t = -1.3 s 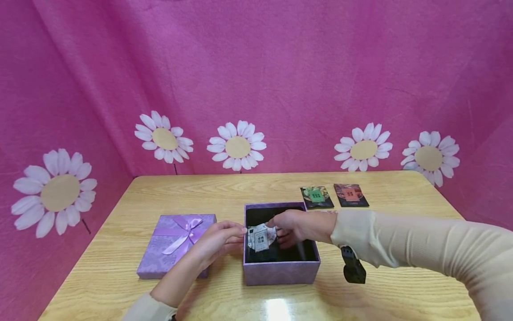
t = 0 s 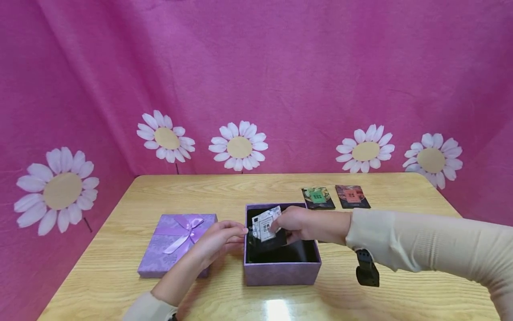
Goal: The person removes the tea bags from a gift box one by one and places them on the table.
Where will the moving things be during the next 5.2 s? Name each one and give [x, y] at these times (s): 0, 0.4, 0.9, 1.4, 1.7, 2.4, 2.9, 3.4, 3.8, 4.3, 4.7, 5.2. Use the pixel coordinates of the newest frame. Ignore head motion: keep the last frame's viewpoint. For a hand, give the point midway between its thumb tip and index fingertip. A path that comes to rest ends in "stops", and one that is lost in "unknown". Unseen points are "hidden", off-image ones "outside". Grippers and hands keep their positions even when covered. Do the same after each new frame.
white and black tea bag: [267, 229] [283, 226] [298, 226] [317, 222] [331, 225] [344, 256] [341, 263] stops
right hand: [271, 228] [284, 223] [299, 220] [317, 219] [331, 221] [344, 249] [350, 258] [358, 254] [353, 231] [334, 215] [313, 206] [288, 205]

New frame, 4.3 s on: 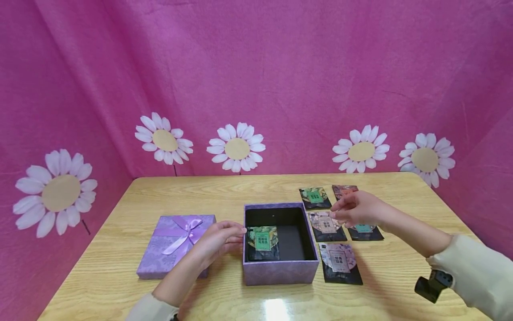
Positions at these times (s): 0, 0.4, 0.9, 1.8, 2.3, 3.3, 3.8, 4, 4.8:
green and black tea bag: [263, 243] [263, 243] [263, 243] [263, 243] [263, 243] [255, 236] [255, 229] [256, 232] [272, 224]
right hand: [331, 213] [310, 205] [286, 204] [269, 219] [275, 230] [259, 228] [258, 223] [259, 225] [281, 219]

